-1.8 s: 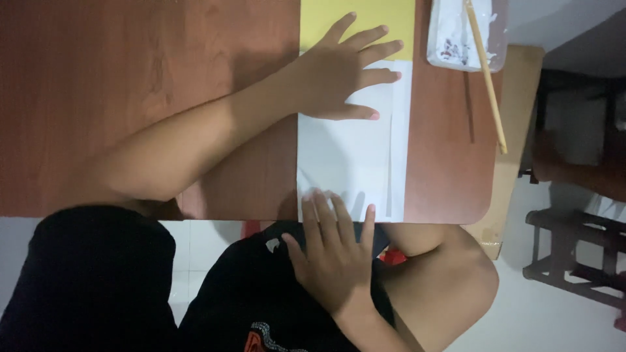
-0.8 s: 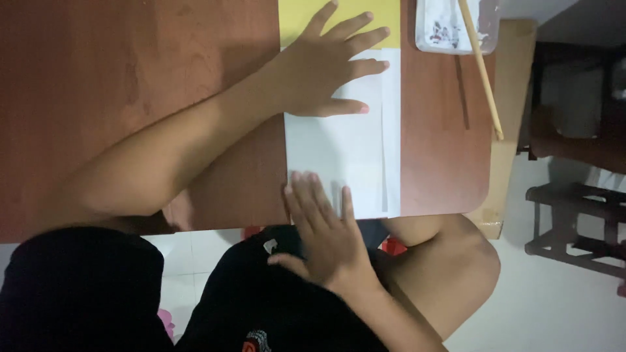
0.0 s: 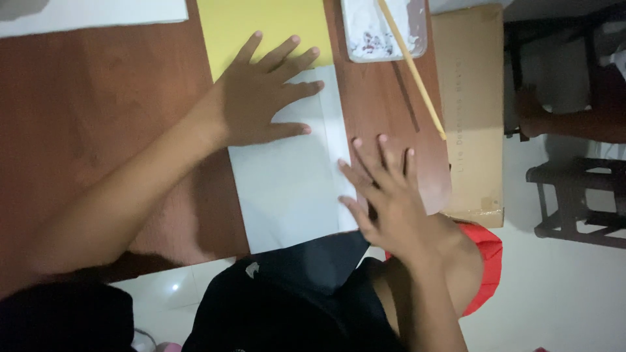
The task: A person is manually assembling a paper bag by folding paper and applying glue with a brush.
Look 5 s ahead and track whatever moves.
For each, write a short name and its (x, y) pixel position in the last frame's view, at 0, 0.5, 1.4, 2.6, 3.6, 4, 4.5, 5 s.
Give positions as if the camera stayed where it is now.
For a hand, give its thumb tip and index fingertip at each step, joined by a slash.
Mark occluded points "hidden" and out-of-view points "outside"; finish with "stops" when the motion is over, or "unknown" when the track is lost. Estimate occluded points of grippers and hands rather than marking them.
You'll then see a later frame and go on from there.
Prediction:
white paper bag sheet: (288, 159) (287, 159) (298, 163) (288, 174) (291, 174) stops
wooden glue brush: (410, 64) (410, 64) (410, 64) (480, 15) (449, 151) (418, 150) (412, 151) (405, 146)
left hand: (309, 131)/(318, 88) (314, 127)/(314, 86) (305, 128)/(301, 85) (289, 127)/(300, 96) (294, 124)/(301, 95) (294, 123)/(300, 99) stops
right hand: (344, 198)/(338, 164) (338, 240)/(337, 201) (354, 211)/(364, 193) (520, 11)/(489, 16) (510, 184)/(468, 146) (452, 173)/(424, 142) (449, 170)/(413, 146) (424, 155)/(399, 147)

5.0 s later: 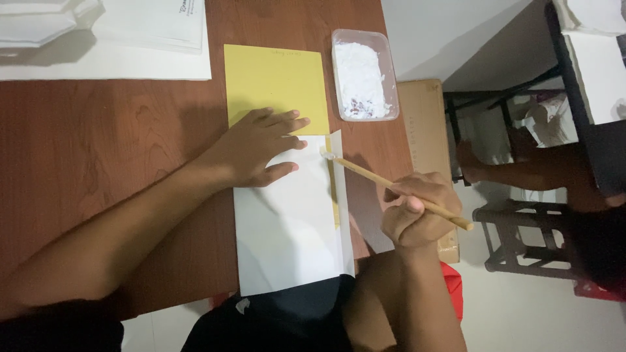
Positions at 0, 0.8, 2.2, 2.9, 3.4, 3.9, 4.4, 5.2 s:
wooden glue brush: (396, 188) (396, 188) (419, 197) (413, 193) (412, 200) (422, 203) (415, 211) (387, 131)
left hand: (296, 167)/(300, 149) (304, 181)/(301, 151) (308, 208)/(301, 147) (306, 208)/(304, 144) (309, 208)/(304, 142) (308, 207)/(305, 140) (308, 208)/(303, 142) (302, 221)/(305, 140)
right hand: (414, 194)/(391, 188) (407, 200)/(391, 179) (458, 210)/(421, 194) (449, 198)/(414, 188) (440, 204)/(410, 195) (455, 212)/(418, 197) (439, 222)/(404, 206) (411, 105)/(396, 130)

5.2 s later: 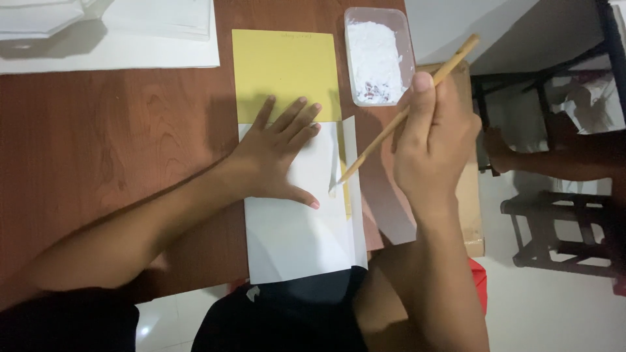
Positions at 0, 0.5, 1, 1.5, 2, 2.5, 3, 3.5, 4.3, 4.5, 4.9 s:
wooden glue brush: (403, 115) (436, 211) (434, 247) (433, 241) (430, 248) (514, 155) (474, 106) (503, 196) (443, 283) (445, 298) (447, 299)
left hand: (314, 211)/(318, 127) (317, 210)/(316, 128) (318, 209)/(318, 125) (316, 210)/(317, 126) (314, 207)/(318, 126) (319, 211)/(306, 145) (323, 213)/(296, 167) (324, 221)/(313, 151) (325, 226)/(316, 145) stops
right hand: (428, 83)/(412, 113) (471, 231)/(431, 207) (475, 290)/(446, 263) (461, 262)/(425, 239) (443, 250)/(431, 256) (551, 170)/(532, 155) (513, 110)/(487, 105) (604, 228)/(581, 199) (473, 306)/(465, 275) (451, 293)/(447, 307) (450, 308)/(445, 308)

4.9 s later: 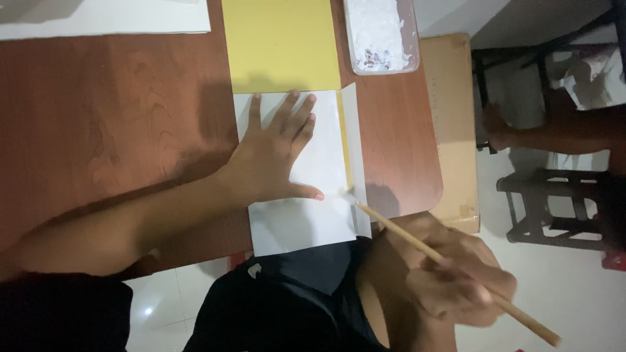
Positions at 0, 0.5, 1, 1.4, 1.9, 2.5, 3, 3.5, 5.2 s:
wooden glue brush: (448, 264) (453, 263) (447, 250) (469, 268) (488, 70) (501, 201) (441, 279) (443, 272) (457, 269)
right hand: (450, 271)/(445, 273) (476, 277)/(471, 265) (469, 271)/(446, 257) (509, 293)/(480, 259) (521, 77)/(499, 71) (578, 238)/(554, 222) (466, 312)/(445, 281) (483, 303)/(445, 282) (480, 278)/(461, 282)

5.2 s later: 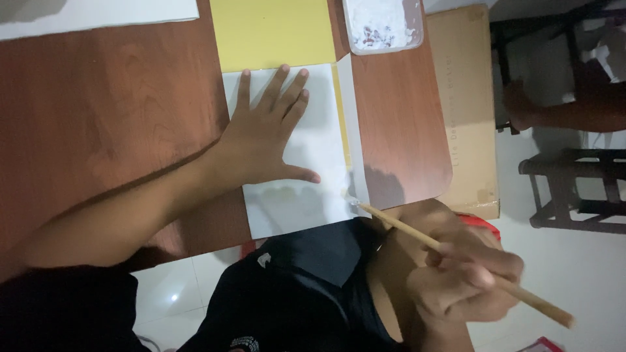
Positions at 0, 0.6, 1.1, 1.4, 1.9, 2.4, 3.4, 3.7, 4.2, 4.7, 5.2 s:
wooden glue brush: (457, 256) (487, 254) (489, 241) (420, 133) (461, 224) (461, 247) (424, 10) (415, 21) (413, 29) stops
left hand: (321, 183)/(307, 91) (322, 183)/(308, 92) (322, 185)/(306, 91) (322, 185)/(306, 90) (321, 183)/(305, 91) (317, 153)/(294, 102) (299, 119)/(301, 90) (298, 120)/(303, 85) (299, 117)/(302, 80) stops
right hand: (481, 266)/(463, 270) (533, 280)/(495, 243) (535, 225)/(472, 240) (448, 109)/(419, 129) (512, 248)/(454, 237) (512, 276)/(517, 298) (484, 37)/(462, 22) (472, 54)/(443, 48) (420, 76)/(406, 76) (354, 112)/(338, 93) (354, 115)/(329, 93)

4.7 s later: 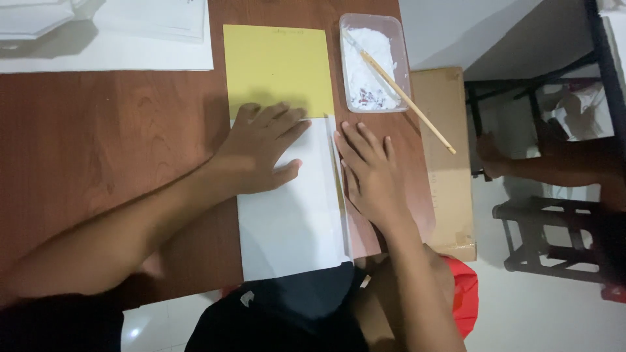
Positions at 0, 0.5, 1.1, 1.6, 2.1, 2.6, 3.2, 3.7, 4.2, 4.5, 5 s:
left hand: (298, 164)/(304, 128) (298, 163)/(306, 128) (297, 152)/(318, 126) (297, 149)/(320, 122) (295, 148)/(320, 122) (293, 145)/(318, 123) (292, 146)/(316, 126) (301, 164)/(292, 160) (282, 282)/(297, 246) (272, 272)/(295, 246) (268, 254)/(299, 235)
right hand: (349, 163)/(335, 145) (348, 165)/(327, 144) (348, 171)/(327, 154) (336, 212)/(330, 172) (316, 277)/(329, 216) (314, 319)/(329, 257) (330, 294)/(336, 251) (345, 302)/(347, 281) (326, 282)/(329, 242) (323, 285)/(322, 246) (323, 282)/(323, 247)

